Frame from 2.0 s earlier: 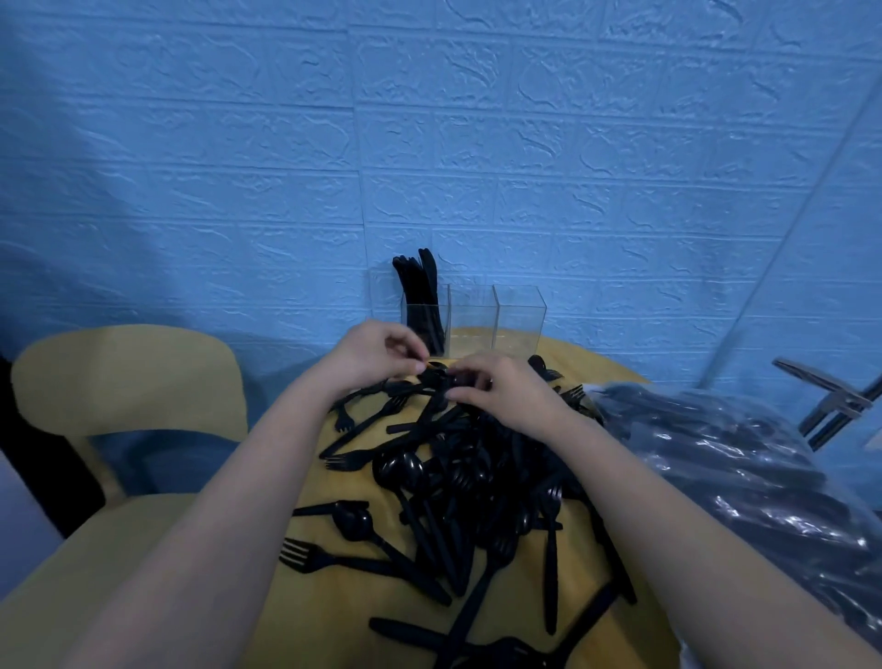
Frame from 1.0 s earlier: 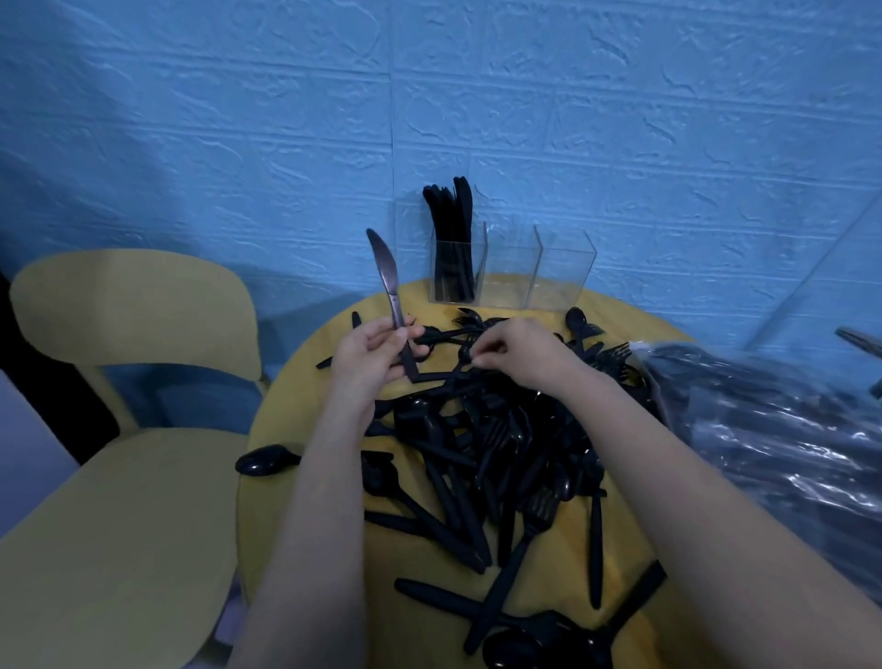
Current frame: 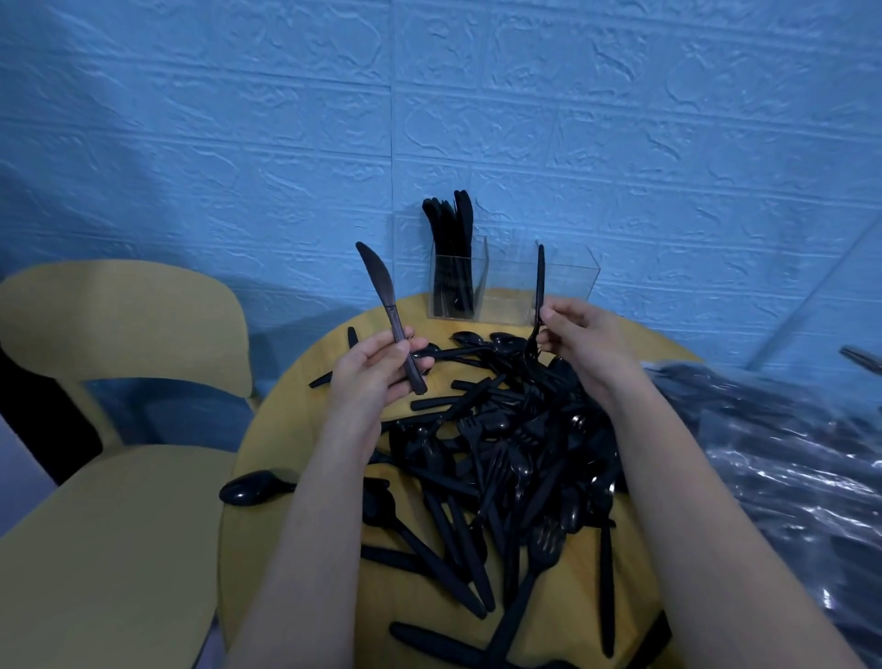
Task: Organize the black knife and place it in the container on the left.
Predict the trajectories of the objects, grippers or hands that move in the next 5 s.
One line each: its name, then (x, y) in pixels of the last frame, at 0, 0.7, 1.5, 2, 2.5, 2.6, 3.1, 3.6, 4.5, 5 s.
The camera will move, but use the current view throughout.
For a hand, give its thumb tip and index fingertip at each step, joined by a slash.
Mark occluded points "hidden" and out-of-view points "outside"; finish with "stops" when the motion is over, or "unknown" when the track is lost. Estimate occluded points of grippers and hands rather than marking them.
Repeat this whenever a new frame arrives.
black plastic knife: hidden hidden hidden hidden hidden hidden (431, 403) (490, 297) (393, 319) (398, 315)
black plastic fork: (537, 310) (504, 354) (501, 304) (497, 308) hidden hidden hidden hidden hidden hidden
right hand: (542, 314)/(533, 311) (513, 378)/(530, 355) (511, 322)/(532, 322) (521, 311)/(519, 298) (492, 323)/(496, 321) (465, 363)/(471, 359) (436, 408)/(439, 397) (487, 266)/(491, 264) (437, 338)/(440, 343) (423, 344)/(431, 351)

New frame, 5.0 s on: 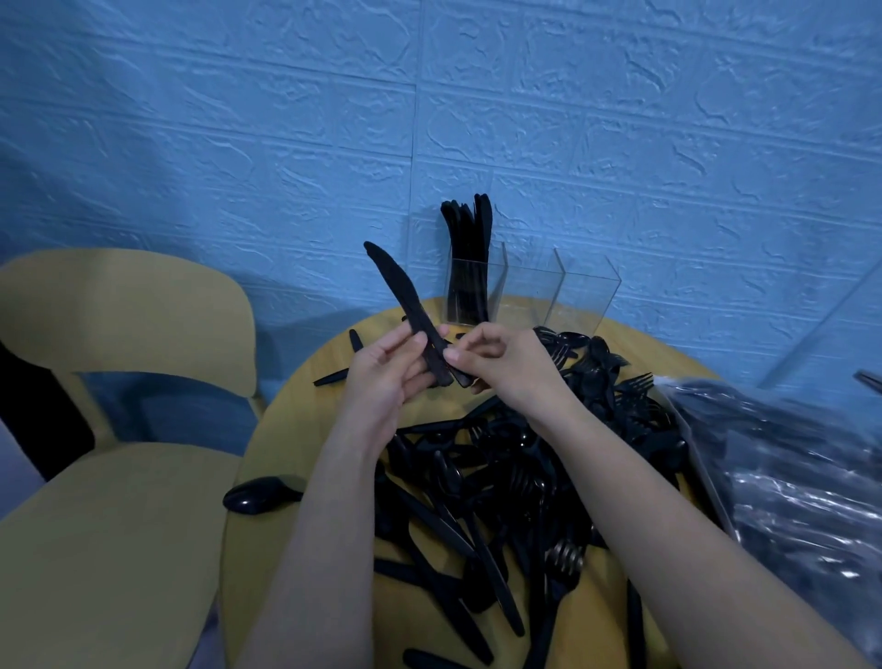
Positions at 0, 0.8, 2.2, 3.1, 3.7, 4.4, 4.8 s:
black plastic knife: (412, 312) (358, 298) (422, 318) (425, 320) stops
black plastic utensil: hidden (427, 409) (559, 319) hidden hidden hidden hidden
left hand: (425, 336)/(437, 318) (378, 317)/(381, 295) (435, 340)/(442, 317) (436, 342)/(444, 320) (438, 341)/(447, 321) stops
right hand: (442, 350)/(451, 358) (452, 410)/(454, 405) (549, 273)/(545, 264) (521, 386)/(508, 373) (564, 422)/(529, 400) (524, 351)/(513, 321) (499, 456)/(492, 445)

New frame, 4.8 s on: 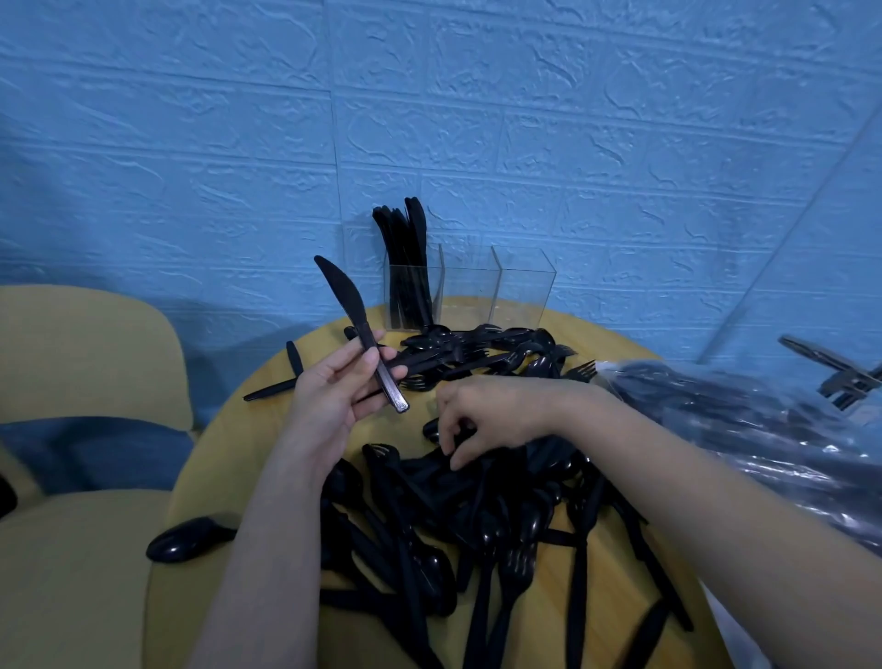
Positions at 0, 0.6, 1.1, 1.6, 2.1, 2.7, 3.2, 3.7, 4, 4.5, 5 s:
black plastic knife: (364, 332) (376, 332) (407, 341) (423, 347) (397, 338) (406, 338) (401, 337) (403, 342) (422, 353) (482, 398) hidden
black plastic knife: (448, 476) (505, 316) (540, 307) (431, 362) hidden hidden hidden hidden hidden hidden hidden
black plastic knife: hidden hidden hidden hidden hidden hidden (442, 423) (550, 350) (577, 309) (484, 394) hidden
left hand: (378, 352)/(386, 330) (387, 351)/(396, 328) (420, 359)/(428, 339) (429, 363)/(451, 349) (405, 347)/(423, 333) (414, 350)/(432, 335) (410, 348)/(427, 334) (409, 348)/(425, 335) (430, 359)/(448, 343) (485, 418)/(507, 402) (532, 457)/(559, 441)
right hand: (447, 462)/(441, 451) (509, 301)/(508, 301) (540, 312)/(532, 294) (473, 390)/(420, 346) (494, 443)/(480, 436) (453, 500)/(430, 463) (467, 428)/(456, 410) (543, 349)/(533, 345) (570, 314)/(565, 310) (490, 411)/(476, 380) (526, 413)/(506, 410)

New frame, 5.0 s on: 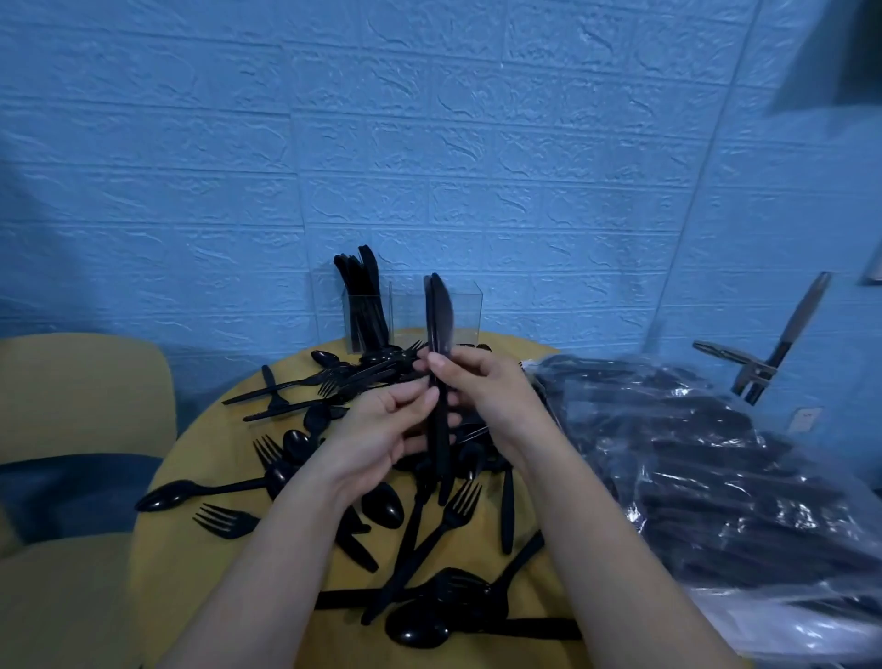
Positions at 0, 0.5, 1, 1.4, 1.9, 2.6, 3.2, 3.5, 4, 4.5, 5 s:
bunch of black plastic knives: (440, 379) (493, 348) (509, 350) (504, 352) (537, 351) (515, 357) (505, 362) (487, 358) (439, 379) (409, 377) (344, 372)
black plastic knife: hidden hidden hidden hidden hidden hidden (352, 386) (354, 383) (442, 373) hidden hidden
black plastic fork: hidden hidden (445, 444) (445, 444) (443, 454) (385, 381) hidden hidden hidden hidden hidden
left hand: (438, 393)/(460, 383) (412, 442)/(425, 410) (352, 404)/(361, 395) (332, 408)/(329, 401) (436, 448)/(440, 431) (362, 388)/(377, 360) (337, 395)/(345, 354) (352, 395)/(364, 376) (430, 402)/(442, 379) (402, 400)/(424, 382) (356, 386)/(372, 368)
right hand: (428, 356)/(415, 357) (482, 339)/(473, 341) (499, 338)/(491, 340) (493, 343)/(485, 347) (529, 331)/(521, 337) (504, 347)/(495, 354) (494, 354)/(488, 353) (476, 350)/(467, 351) (430, 355)/(435, 352) (396, 364)/(417, 357) (395, 440)/(384, 419)

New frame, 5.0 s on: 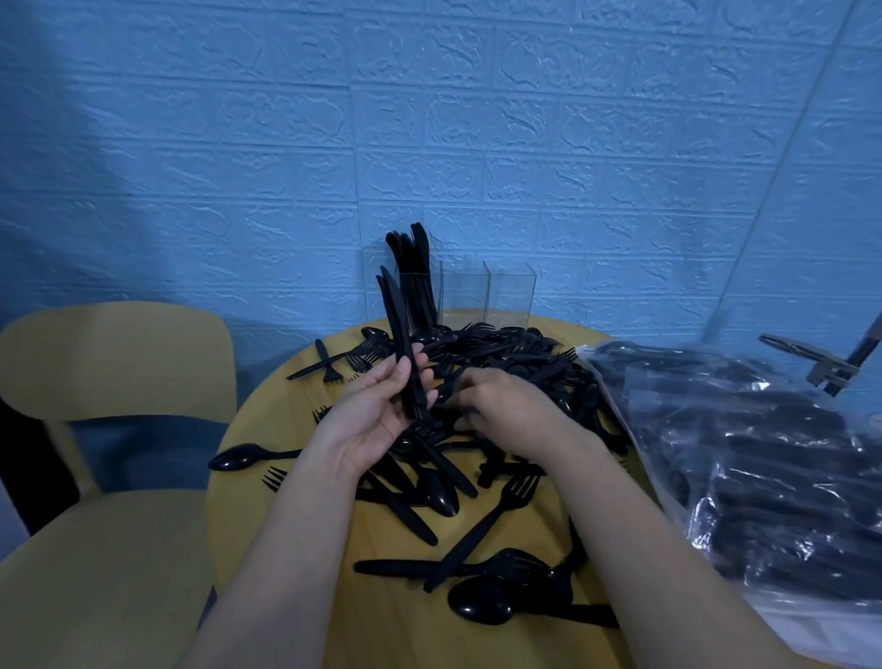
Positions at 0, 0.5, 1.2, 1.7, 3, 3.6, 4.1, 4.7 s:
bunch of black plastic knives: (404, 348) (399, 342) (411, 345) (398, 340) (391, 346) (425, 350) (424, 350) (442, 337)
black plastic knife: hidden hidden (468, 340) (398, 347) hidden hidden hidden hidden
black plastic knife: hidden hidden hidden hidden hidden (485, 319) (432, 344) (451, 325)
left hand: (416, 362)/(431, 346) (413, 355)/(427, 339) (425, 361)/(438, 350) (416, 361)/(429, 347) (402, 356)/(413, 344) (431, 363)/(445, 349) (433, 364)/(446, 350) (453, 366)/(466, 348)
right hand: (449, 418)/(437, 397) (494, 363)/(485, 350) (476, 353)/(470, 339) (456, 365)/(455, 369) (453, 409)/(440, 399) (488, 336)/(481, 300) (454, 383)/(426, 349) (450, 325)/(448, 323)

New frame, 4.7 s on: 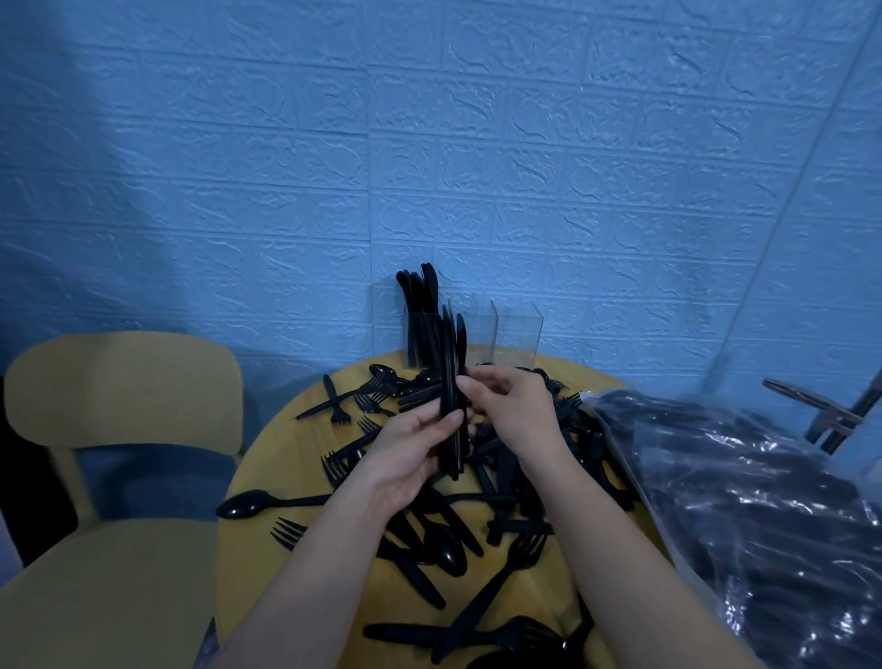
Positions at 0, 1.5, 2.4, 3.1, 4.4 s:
bunch of black plastic knives: (452, 390) (426, 310) stops
black plastic knife: (462, 379) (445, 305) stops
left hand: (462, 417)/(475, 399) (421, 301)/(416, 294) (477, 447)/(482, 434) (455, 414)/(464, 408) (444, 423)/(459, 405)
right hand: (460, 376)/(458, 373) (442, 304)/(457, 290) (546, 421)/(541, 414) (516, 410)/(523, 409) (572, 405)/(563, 397)

